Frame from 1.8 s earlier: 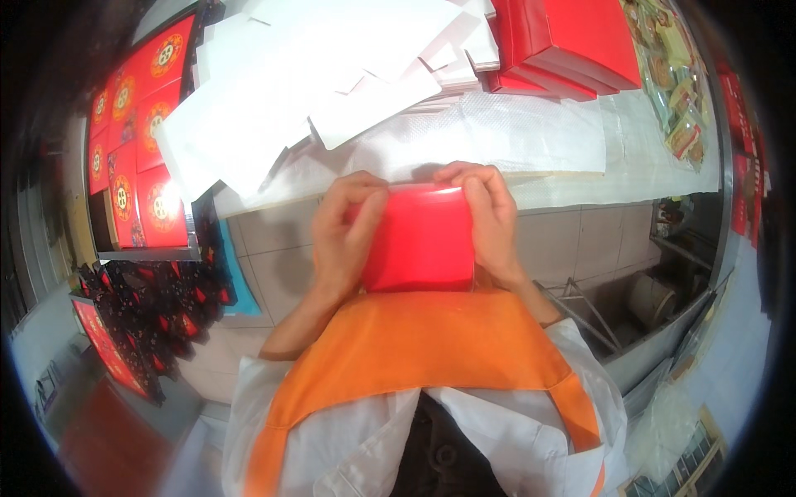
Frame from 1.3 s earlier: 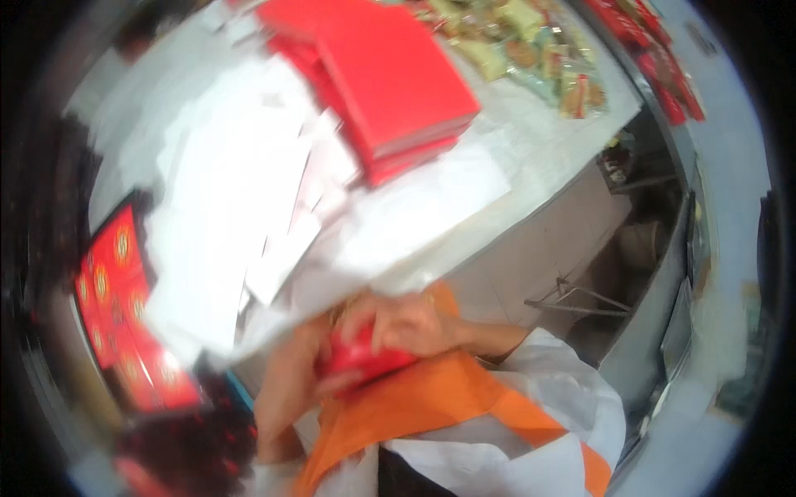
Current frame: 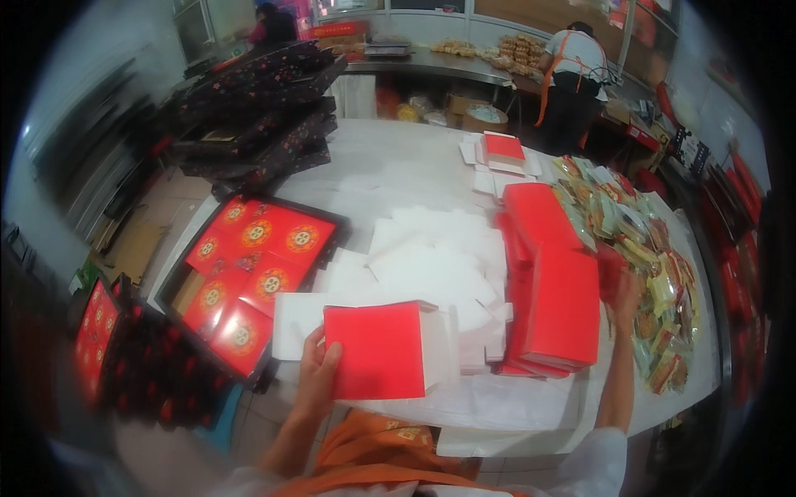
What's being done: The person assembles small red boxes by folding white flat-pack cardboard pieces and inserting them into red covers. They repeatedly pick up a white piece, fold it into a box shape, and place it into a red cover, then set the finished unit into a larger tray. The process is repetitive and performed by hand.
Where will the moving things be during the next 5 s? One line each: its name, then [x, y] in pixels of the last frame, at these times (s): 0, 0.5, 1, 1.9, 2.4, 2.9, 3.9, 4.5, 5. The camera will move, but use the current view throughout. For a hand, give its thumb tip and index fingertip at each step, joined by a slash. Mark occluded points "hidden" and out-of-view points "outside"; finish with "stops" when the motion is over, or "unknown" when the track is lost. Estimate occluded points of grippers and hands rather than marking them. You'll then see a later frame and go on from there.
small red cardboard box: [377, 352] [394, 366] [385, 366] [397, 460] [399, 457] [398, 457] [416, 422] [162, 287] [179, 285]
red wrapped pastry packet: [609, 271] [569, 324] [437, 330] hidden hidden hidden hidden hidden hidden
left hand: [337, 345]/[330, 326] [349, 365]/[330, 333] [339, 370]/[324, 337] [370, 447]/[376, 431] [385, 430]/[381, 417] [380, 429]/[381, 427] [367, 465]/[419, 428] [168, 316]/[162, 274] [179, 300]/[175, 275]
right hand: [622, 276]/[623, 271] [597, 328]/[596, 313] [465, 356]/[463, 331] [441, 440]/[436, 442] [442, 439]/[450, 429] [436, 434]/[431, 434] [465, 365]/[455, 372] [471, 309]/[460, 304] [483, 333]/[473, 330]

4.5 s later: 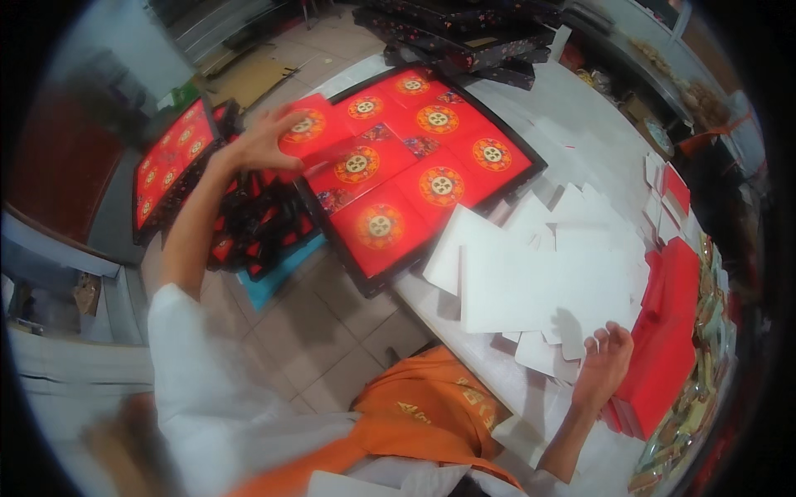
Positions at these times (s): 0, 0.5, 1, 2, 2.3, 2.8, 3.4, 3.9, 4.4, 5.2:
black tray of red boxes: [410, 168] [410, 168] [410, 168] [398, 170] [392, 170] [342, 187] [249, 206] [133, 159] [170, 148] [186, 167]
left hand: [295, 164]/[305, 113] [309, 148]/[313, 119] [298, 148]/[307, 117] [319, 183]/[306, 175] [365, 250]/[353, 242] [289, 272]/[289, 259] [261, 334]/[253, 316] [147, 185]/[148, 186] [200, 184]/[191, 178] [468, 280]/[461, 259]
right hand: [626, 341]/[618, 328] [614, 364]/[607, 354] [606, 370]/[598, 362] [602, 384]/[591, 377] [578, 381]/[566, 375] [400, 300]/[391, 291] [364, 227]/[360, 219] [307, 310]/[300, 305] [369, 354]/[364, 349] [554, 325]/[573, 299]

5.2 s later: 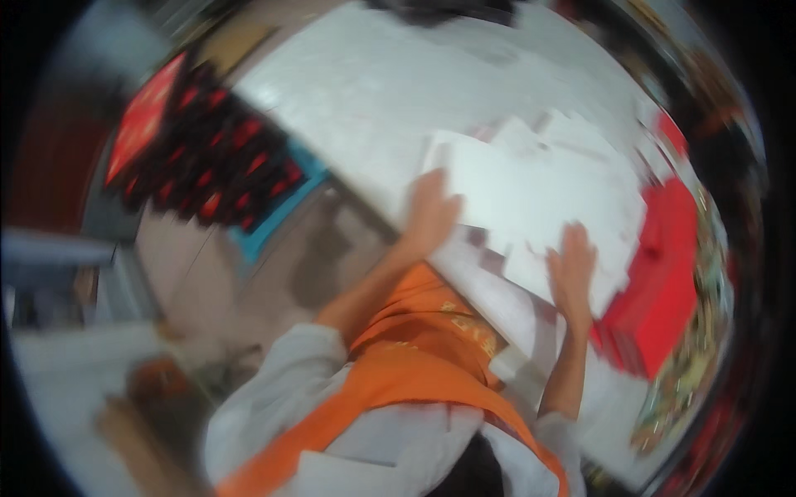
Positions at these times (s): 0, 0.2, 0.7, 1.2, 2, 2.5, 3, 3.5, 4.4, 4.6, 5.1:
small red cardboard box, white inside: [535, 205] [569, 203] [557, 240] [534, 298] [514, 316] [507, 319] [513, 319] [513, 293] [497, 327] stops
left hand: [456, 196]/[449, 175] [512, 187]/[510, 166] [438, 208]/[446, 175] [495, 282]/[489, 266] [488, 307]/[477, 297] [489, 311]/[484, 302] [496, 307]/[490, 298] [472, 286]/[458, 226] [473, 299]/[475, 281] [475, 297]/[478, 292] [471, 300]/[471, 298]
right hand: [550, 254]/[569, 228] [562, 259]/[579, 232] [619, 312]/[629, 299] [553, 329]/[556, 297] [527, 322]/[518, 297] [519, 325]/[514, 301] [516, 336]/[520, 302] [509, 332]/[543, 297] [525, 321]/[529, 312] [525, 318]/[522, 314] [525, 321]/[518, 320]

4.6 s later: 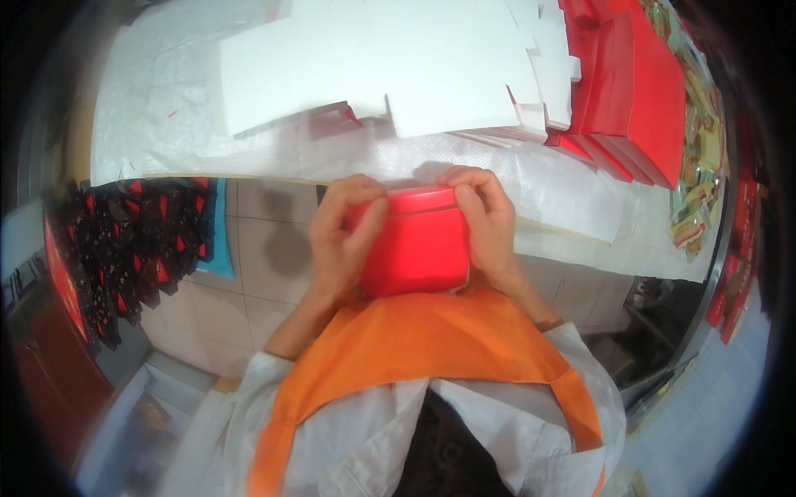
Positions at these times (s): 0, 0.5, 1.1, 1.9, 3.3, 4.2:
small red cardboard box, white inside: [413, 240] [413, 243] [425, 261] [325, 136] [378, 156] [429, 266]
red wrapped pastry packet: hidden hidden hidden hidden [446, 87] [415, 174]
left hand: [380, 205]/[378, 198] [380, 209]/[376, 209] [386, 270]/[377, 231] [267, 134]/[254, 109] [322, 169]/[293, 138] [389, 291]/[361, 219]
right hand: [458, 189]/[452, 186] [463, 189]/[454, 192] [480, 292]/[477, 268] [604, 109]/[619, 85] [522, 145]/[499, 100] [490, 209]/[487, 186]

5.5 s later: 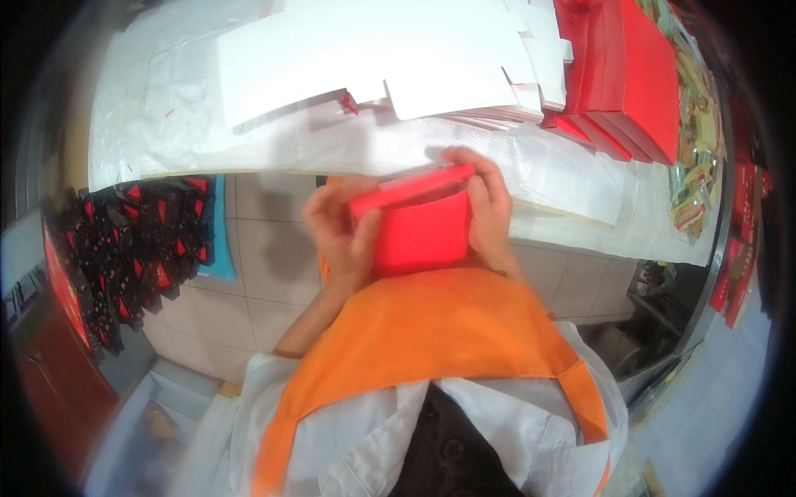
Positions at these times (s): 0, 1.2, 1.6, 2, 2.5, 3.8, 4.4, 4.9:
small red cardboard box, white inside: [418, 224] [417, 224] [415, 199] [452, 58] [443, 58] [442, 34] [409, 49] [309, 84]
black tray with brown base: hidden hidden hidden hidden hidden [109, 125] [151, 121] [163, 98]
left hand: [371, 207]/[359, 191] [367, 203]/[365, 197] [357, 286]/[393, 198] [280, 146]/[304, 113] unknown
right hand: [472, 174]/[466, 151] [457, 195]/[460, 196] [480, 114]/[476, 121] [536, 9]/[520, 8] [507, 21]/[488, 19] [509, 5]/[492, 2] outside outside

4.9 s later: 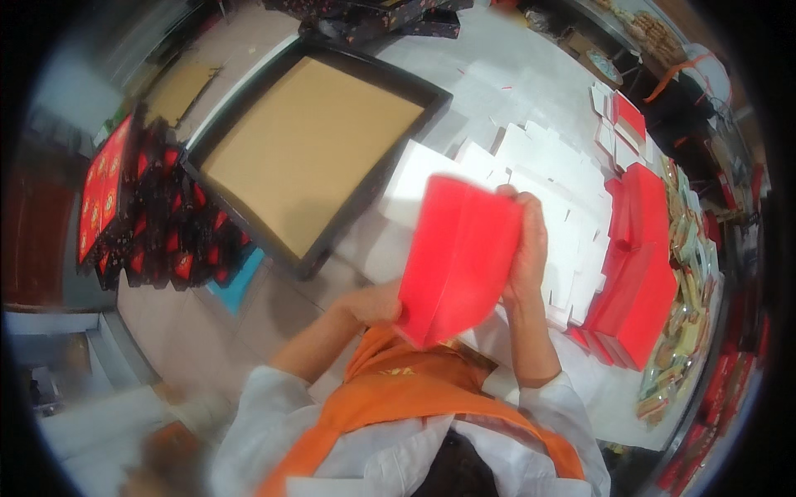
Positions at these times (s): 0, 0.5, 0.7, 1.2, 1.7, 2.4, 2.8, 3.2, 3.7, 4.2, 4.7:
small red cardboard box, white inside: [458, 258] [349, 116] [369, 120] [406, 110] stops
red and white cardboard box blank: [510, 211] [510, 211] [510, 211] [510, 211] [546, 248] [496, 340] [487, 334] stops
left hand: [443, 326]/[461, 268] [343, 156]/[327, 93] [365, 140]/[351, 103] [372, 156]/[364, 132] [334, 193]/[333, 166] [468, 340]/[458, 318] [466, 330]/[453, 312] [465, 331]/[454, 316] [459, 336]/[452, 323] [474, 330]/[471, 313] [460, 339]/[442, 279]
right hand: [534, 202]/[515, 204] [562, 238]/[553, 223] [556, 256]/[549, 248] [532, 278]/[540, 258] [579, 288]/[611, 276] [528, 326]/[524, 306] [519, 325]/[502, 309] [512, 326]/[502, 305] [502, 340]/[500, 313] [504, 345]/[507, 311] [505, 349]/[522, 316]

